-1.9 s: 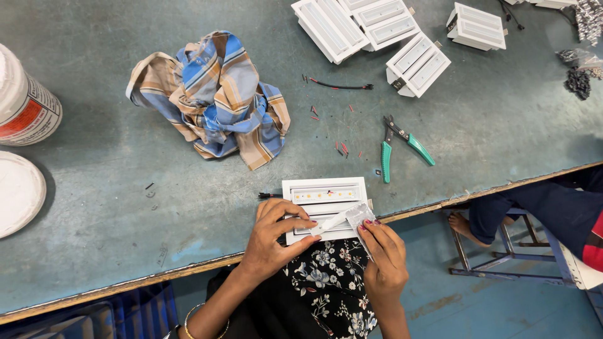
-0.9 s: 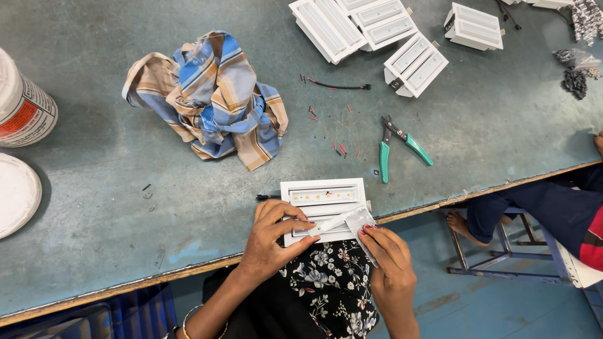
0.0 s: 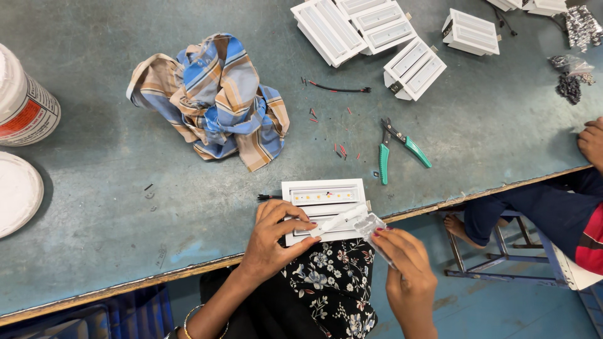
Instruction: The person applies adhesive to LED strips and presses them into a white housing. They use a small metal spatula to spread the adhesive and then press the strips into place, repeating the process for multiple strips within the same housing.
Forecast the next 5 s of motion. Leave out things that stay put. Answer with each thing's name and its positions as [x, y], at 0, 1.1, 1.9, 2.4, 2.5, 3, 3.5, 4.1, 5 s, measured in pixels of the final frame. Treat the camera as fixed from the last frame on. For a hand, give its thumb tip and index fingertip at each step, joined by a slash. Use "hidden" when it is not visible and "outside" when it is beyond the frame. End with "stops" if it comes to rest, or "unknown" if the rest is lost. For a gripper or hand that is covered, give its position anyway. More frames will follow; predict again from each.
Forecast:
small metal spatula: [377, 235] [399, 213] [398, 215] [379, 226] [378, 227] [373, 228] [370, 227] [369, 229] [347, 237]
right hand: [393, 256]/[379, 234] [405, 210]/[408, 201] [402, 213]/[406, 200] [398, 238]/[389, 225] [399, 243]/[386, 226] [394, 242]/[382, 232] [392, 239]/[377, 226] [390, 242]/[377, 230] [368, 252]/[361, 243]

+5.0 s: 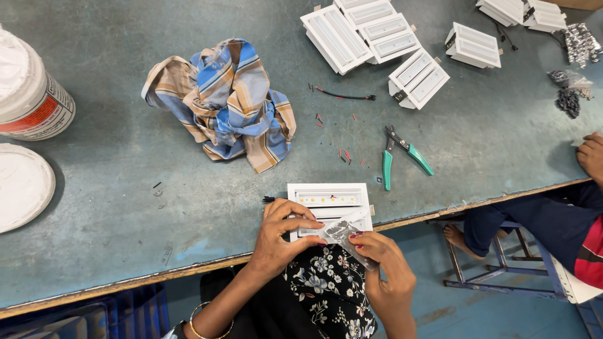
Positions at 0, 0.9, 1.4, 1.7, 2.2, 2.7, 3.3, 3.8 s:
small metal spatula: [350, 241] [346, 246] [348, 249] [356, 243] [353, 246] [377, 221] [364, 229] [349, 242]
right hand: [370, 256]/[363, 247] [364, 262]/[357, 252] [369, 266]/[361, 258] [378, 257]/[373, 251] [376, 259]/[370, 252] [381, 216]/[387, 203] [370, 225]/[373, 214] [373, 261]/[358, 246]

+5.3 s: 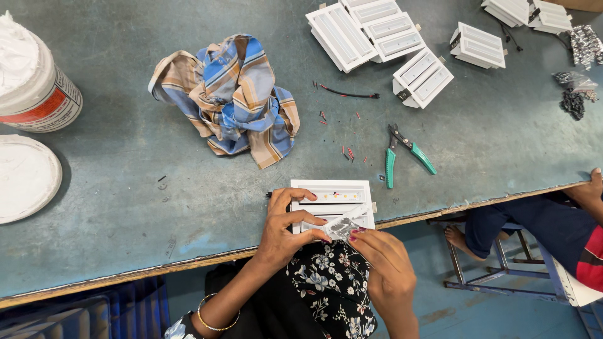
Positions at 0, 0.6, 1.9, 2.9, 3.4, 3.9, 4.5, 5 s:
small metal spatula: [350, 234] [347, 238] [364, 226] [361, 224] [361, 226] [356, 227] [369, 221] [385, 230]
right hand: [374, 253]/[356, 239] [368, 256]/[351, 243] [382, 245]/[367, 228] [379, 242]/[364, 226] [379, 247]/[364, 230] [373, 248]/[360, 232] [385, 243]/[372, 225] [402, 244]/[400, 232]

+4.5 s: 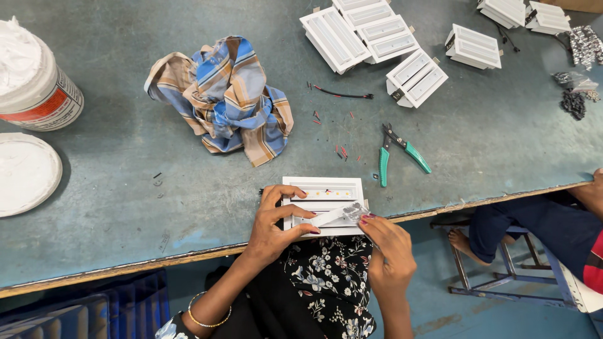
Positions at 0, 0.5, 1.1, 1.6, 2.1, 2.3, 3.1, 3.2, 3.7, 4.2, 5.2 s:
small metal spatula: [361, 218] [376, 227] [83, 210] [81, 200] [68, 204] stops
white LED strip: [332, 216] [336, 215] [344, 207] [345, 212] [333, 216] [336, 215] [334, 220] [334, 220] [333, 219] [322, 220] [310, 211]
left hand: [315, 233]/[311, 218] [319, 231]/[315, 216] [335, 220]/[330, 206] [335, 224]/[330, 209] [322, 230]/[320, 215] [318, 228]/[317, 213] [308, 230]/[308, 216] [306, 228]/[307, 215] [304, 224]/[304, 212] [295, 226]/[294, 210] [277, 206]/[270, 213]
right hand: [379, 241]/[365, 223] [395, 241]/[393, 229] [121, 207]/[121, 196] [111, 221]/[122, 175] [366, 193]/[363, 172] [374, 214]/[369, 194] [365, 225]/[367, 211] [365, 225]/[369, 212] [363, 226]/[368, 214] [355, 226]/[361, 217] [346, 222]/[352, 215]

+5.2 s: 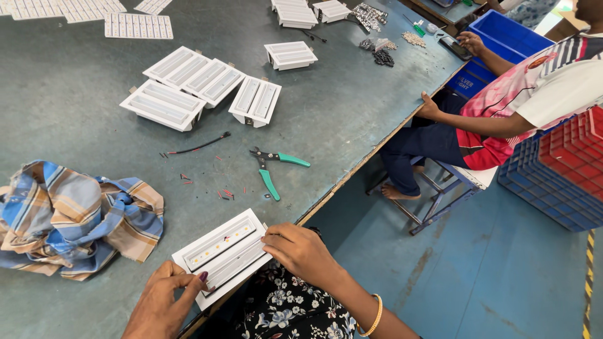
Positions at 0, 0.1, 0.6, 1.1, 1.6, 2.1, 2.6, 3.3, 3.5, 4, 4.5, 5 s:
white LED strip: [235, 262] [234, 261] [243, 265] [242, 260] [241, 259] [243, 258] [243, 257] [245, 258] [243, 259] [247, 262] [246, 262] [242, 260]
left hand: [204, 278]/[204, 288] [208, 281]/[207, 289] [216, 286]/[214, 293] [217, 278]/[217, 283] [218, 282]/[217, 284] [219, 279]/[224, 289] [224, 279]/[219, 278] [221, 283]/[216, 276] [217, 281]/[212, 280] [218, 280]/[215, 278] [222, 279]/[217, 284] [221, 271]/[223, 276]
right hand: [265, 251]/[266, 242] [264, 251]/[266, 242] [268, 249]/[268, 240] [275, 249]/[271, 237] [273, 255]/[267, 238] [272, 255]/[267, 238] [272, 254]/[268, 239] [274, 251]/[276, 241] [276, 250]/[277, 241] [275, 244]/[270, 231] [267, 242]/[260, 231] [264, 243]/[262, 232]

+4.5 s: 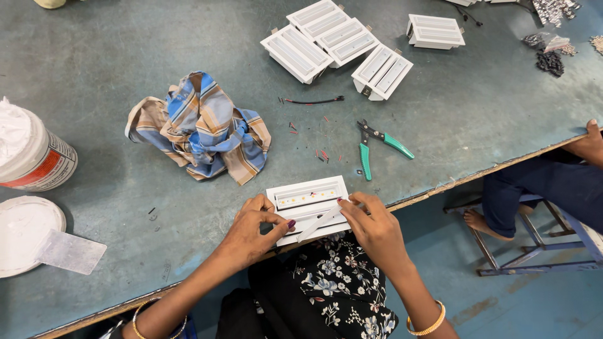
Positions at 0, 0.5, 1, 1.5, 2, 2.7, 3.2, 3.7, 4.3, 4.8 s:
white LED strip: [318, 223] [315, 219] [317, 220] [319, 220] [316, 223] [314, 216] [315, 219] [315, 218] [314, 217] [312, 211]
left hand: [293, 228]/[285, 230] [293, 221]/[292, 225] [294, 235]/[290, 232] [293, 237]/[290, 230] [291, 238]/[289, 227] [287, 226]/[289, 215] [285, 227]/[288, 217] [277, 226]/[291, 217] [302, 236]/[307, 217] [289, 232]/[301, 210]
right hand: [343, 214]/[342, 201] [341, 213]/[343, 203] [341, 214]/[344, 203] [347, 221]/[345, 209] [347, 232]/[344, 219] [345, 227]/[342, 216] [343, 227]/[339, 217] [342, 227]/[341, 218] [341, 226]/[339, 218] [335, 225]/[336, 215]

